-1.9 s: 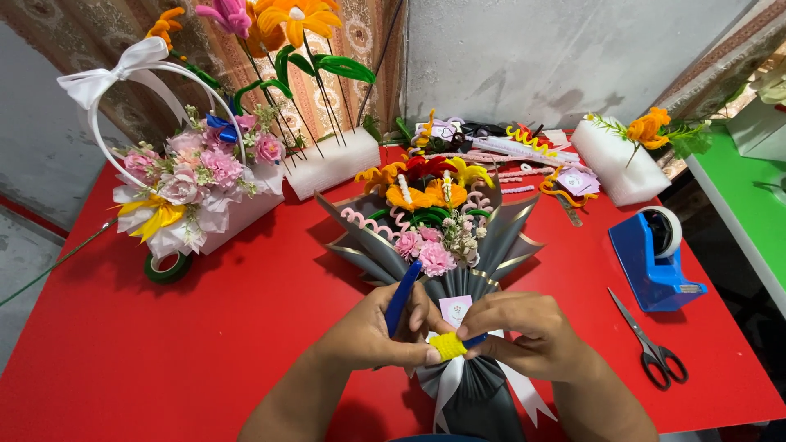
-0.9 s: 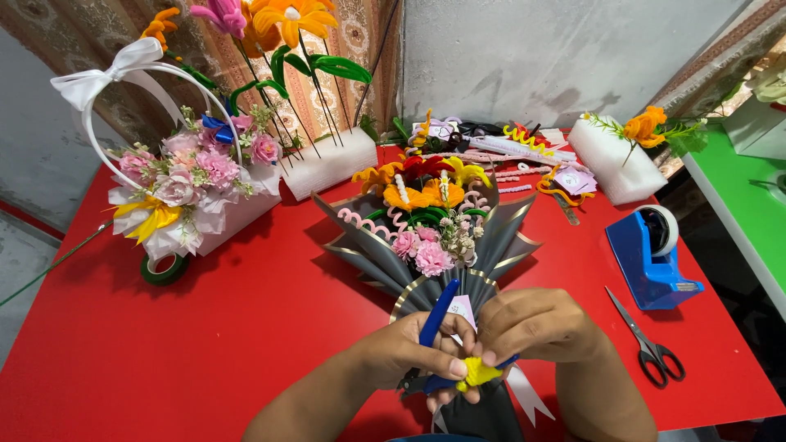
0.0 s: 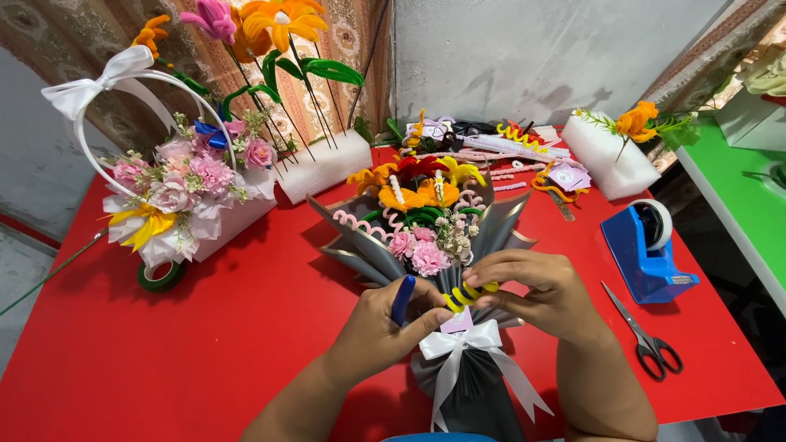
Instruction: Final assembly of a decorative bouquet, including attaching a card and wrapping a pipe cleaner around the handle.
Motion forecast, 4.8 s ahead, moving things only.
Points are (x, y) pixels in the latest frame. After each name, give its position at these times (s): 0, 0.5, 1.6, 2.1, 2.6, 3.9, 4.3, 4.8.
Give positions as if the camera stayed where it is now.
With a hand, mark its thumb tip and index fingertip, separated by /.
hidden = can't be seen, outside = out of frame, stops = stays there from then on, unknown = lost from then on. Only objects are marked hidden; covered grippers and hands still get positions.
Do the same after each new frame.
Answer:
blue-handled cutting pliers: (400, 307) (392, 305) (294, 292) (275, 294) (281, 295) (283, 292) (290, 293) (293, 285)
yellow pipe cleaner: (467, 295) (464, 295) (579, 243) (562, 272) (557, 279) hidden hidden hidden
left hand: (449, 316)/(441, 309) (438, 322)/(431, 310) (318, 274)/(312, 268) (291, 281)/(286, 276) (296, 282)/(293, 276) (307, 282)/(303, 279) (309, 281)/(307, 277) (319, 277)/(314, 272)
right hand: (477, 307)/(472, 283) (501, 291)/(495, 278) (597, 232)/(594, 223) (585, 253)/(565, 253) (579, 254)/(554, 253) (527, 160)/(531, 152) (530, 148)/(539, 134) (527, 150)/(537, 135)

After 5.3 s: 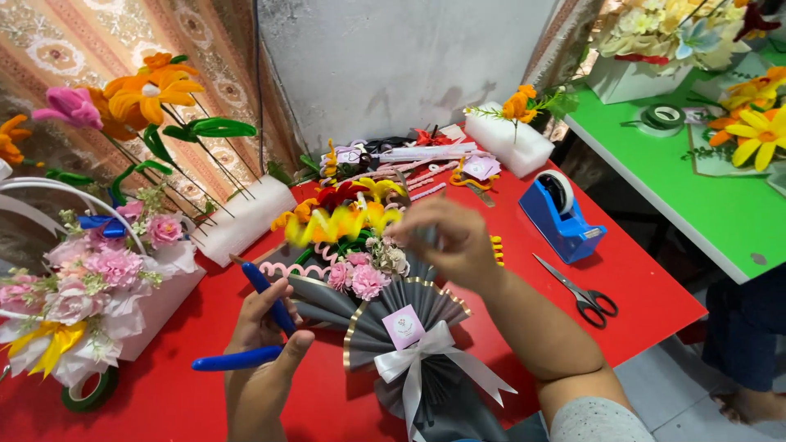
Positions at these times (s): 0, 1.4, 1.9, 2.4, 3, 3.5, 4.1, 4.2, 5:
blue-handled cutting pliers: (265, 329) (343, 345) (353, 361) (181, 404) (346, 356) (328, 405) (264, 431) (246, 441) (351, 368)
yellow pipe cleaner: (341, 225) (365, 366) (372, 371) (272, 346) (415, 294) (371, 404) (376, 402) (374, 403) (434, 310)
left hand: (308, 331)/(287, 282) (359, 358)/(368, 347) (369, 376)/(359, 382) (211, 391)/(205, 422) (369, 362)/(367, 357) (351, 405)/(350, 395) (292, 434)/(280, 437) (271, 438)/outside (372, 380)/(370, 374)
right hand: (398, 241)/(393, 232) (384, 356)/(358, 340) (378, 377)/(402, 361) (516, 303)/(517, 296) (377, 355)/(380, 337) (428, 380)/(425, 368) (522, 338)/(504, 330) (539, 320)/(522, 324) (394, 385)/(393, 358)

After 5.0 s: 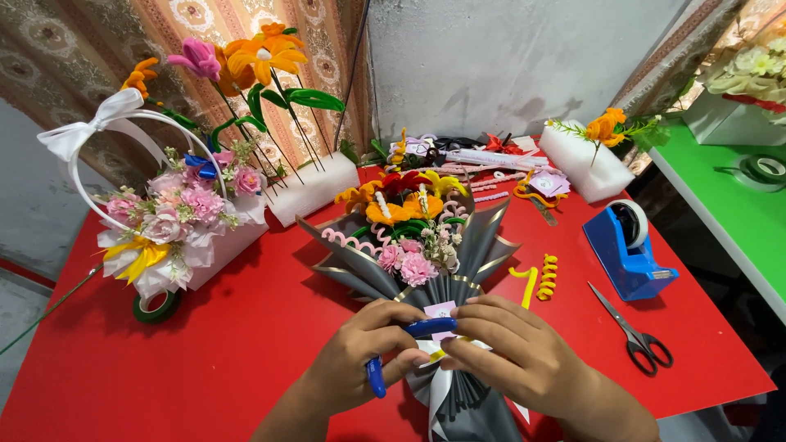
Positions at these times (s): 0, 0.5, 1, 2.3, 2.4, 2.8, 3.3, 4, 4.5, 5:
blue-handled cutting pliers: (403, 341) (381, 309) (391, 313) (431, 348) (427, 344) (412, 320) (403, 303) (410, 303) (392, 294) (395, 306)
yellow pipe cleaner: (526, 295) (422, 321) (516, 291) (538, 260) (544, 264) (569, 301) (558, 312) (562, 289) (542, 302) (423, 323)
left hand: (422, 357)/(419, 352) (414, 325)/(422, 304) (423, 332)/(422, 303) (437, 363)/(442, 304) (440, 360)/(442, 306) (434, 331)/(430, 318) (424, 313)/(426, 306) (422, 321)/(435, 300) (403, 306)/(411, 291) (403, 321)/(413, 308)
right hand: (441, 368)/(448, 342) (446, 328)/(437, 315) (439, 320)/(425, 309) (442, 333)/(441, 320) (445, 332)/(443, 321) (444, 337)/(446, 327) (430, 320)/(425, 308) (434, 331)/(434, 318) (441, 333)/(429, 317) (434, 336)/(436, 311)

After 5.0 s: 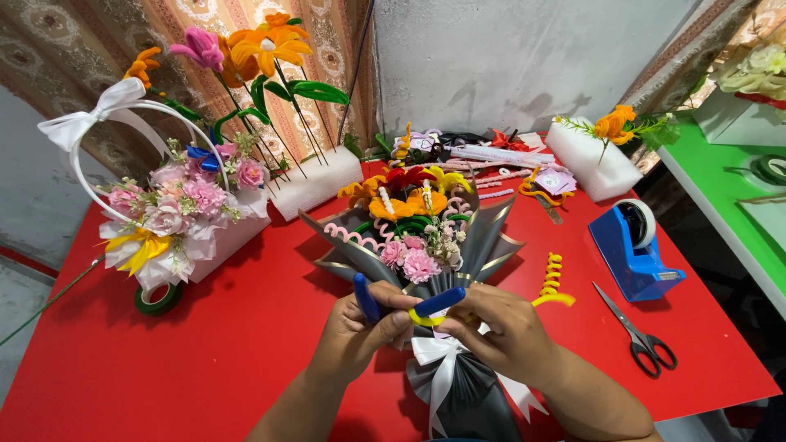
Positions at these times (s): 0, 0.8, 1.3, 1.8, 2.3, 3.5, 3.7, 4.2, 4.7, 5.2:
blue-handled cutting pliers: (399, 303) (405, 295) (400, 303) (430, 327) (430, 312) (428, 318) (427, 313) (405, 296) (433, 340) (417, 304)
yellow pipe cleaner: (427, 320) (435, 315) (425, 324) (444, 337) (535, 281) (440, 305) (437, 303) (422, 298) (448, 324) (431, 294)
left hand: (407, 318)/(417, 306) (417, 313)/(427, 300) (408, 318)/(417, 311) (432, 351)/(436, 326) (423, 321)/(442, 287) (421, 331)/(442, 292) (415, 327)/(441, 288) (406, 306)/(415, 281) (433, 352)/(446, 324) (413, 311)/(426, 275)
right hand: (438, 334)/(440, 309) (440, 318)/(451, 309) (438, 329)/(430, 313) (455, 317)/(456, 313) (445, 325)/(454, 320) (455, 312)/(456, 306) (450, 314)/(459, 315) (458, 308)/(442, 301) (456, 313)/(453, 305) (451, 316)/(448, 300)

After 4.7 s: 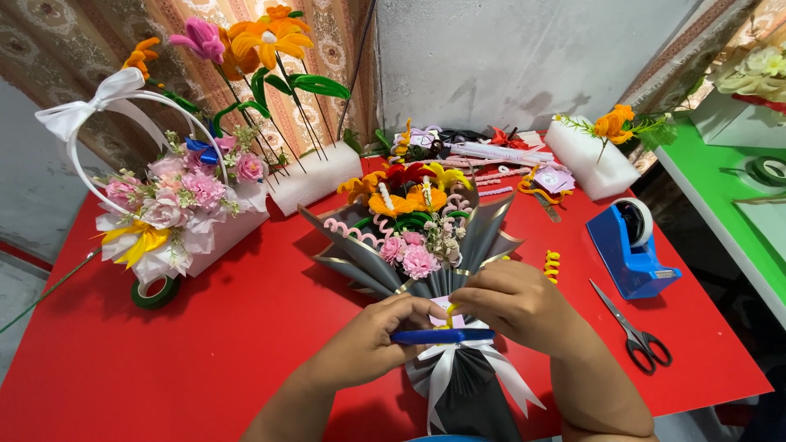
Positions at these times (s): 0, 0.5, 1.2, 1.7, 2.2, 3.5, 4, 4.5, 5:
blue-handled cutting pliers: (432, 335) (417, 300) (432, 347) (413, 293) (409, 325) (416, 340) (426, 320) (425, 327) (403, 309)
yellow pipe cleaner: (448, 319) (432, 290) (452, 335) (427, 284) (435, 326) (442, 325) (440, 281) (442, 281) (435, 298)
left hand: (432, 347)/(446, 319) (413, 307)/(426, 270) (427, 359)/(445, 338) (406, 303)/(424, 266) (415, 332)/(436, 315) (412, 346)/(433, 321) (408, 311)/(426, 276) (413, 309)/(427, 281) (417, 309)/(424, 282)
right hand: (456, 308)/(454, 301) (451, 312)/(448, 295) (458, 309)/(452, 298) (450, 302)/(444, 288) (456, 307)/(448, 297) (469, 306)/(465, 303) (457, 289)/(486, 296) (459, 288)/(469, 241) (458, 304)/(456, 268)

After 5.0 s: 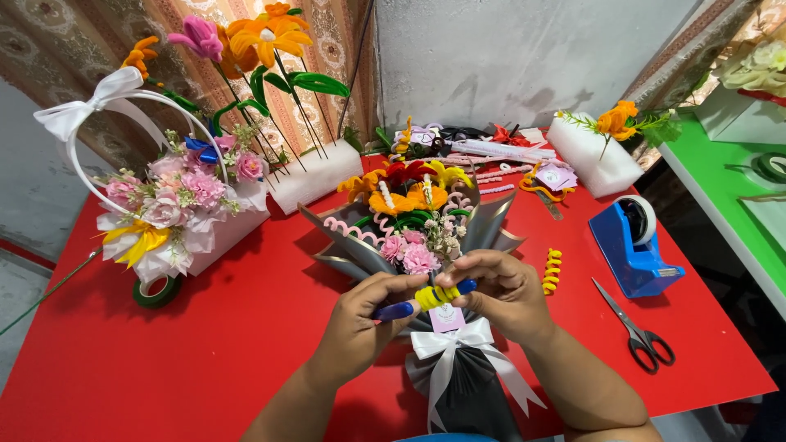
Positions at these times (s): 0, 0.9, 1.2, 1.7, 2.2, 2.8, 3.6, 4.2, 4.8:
blue-handled cutting pliers: (403, 307) (403, 322) (403, 333) (407, 336) (405, 347) (398, 344) (390, 341) (393, 340) (383, 307)
yellow pipe cleaner: (435, 296) (435, 292) (431, 296) (429, 299) (430, 307) (431, 311) (433, 305) (446, 304) (565, 217)
left hand: (416, 308)/(424, 280) (420, 306)/(419, 284) (419, 306)/(420, 287) (425, 302)/(425, 284) (424, 313)/(426, 290) (426, 319)/(422, 297) (417, 325)/(413, 291) (416, 323)/(413, 294) (406, 322)/(393, 268)
right hand: (457, 302)/(456, 266) (452, 306)/(449, 280) (453, 311)/(446, 304) (435, 313)/(434, 304) (441, 326)/(438, 318) (447, 325)/(448, 316) (450, 339)/(449, 294) (493, 308)/(483, 303) (577, 243)/(594, 227)

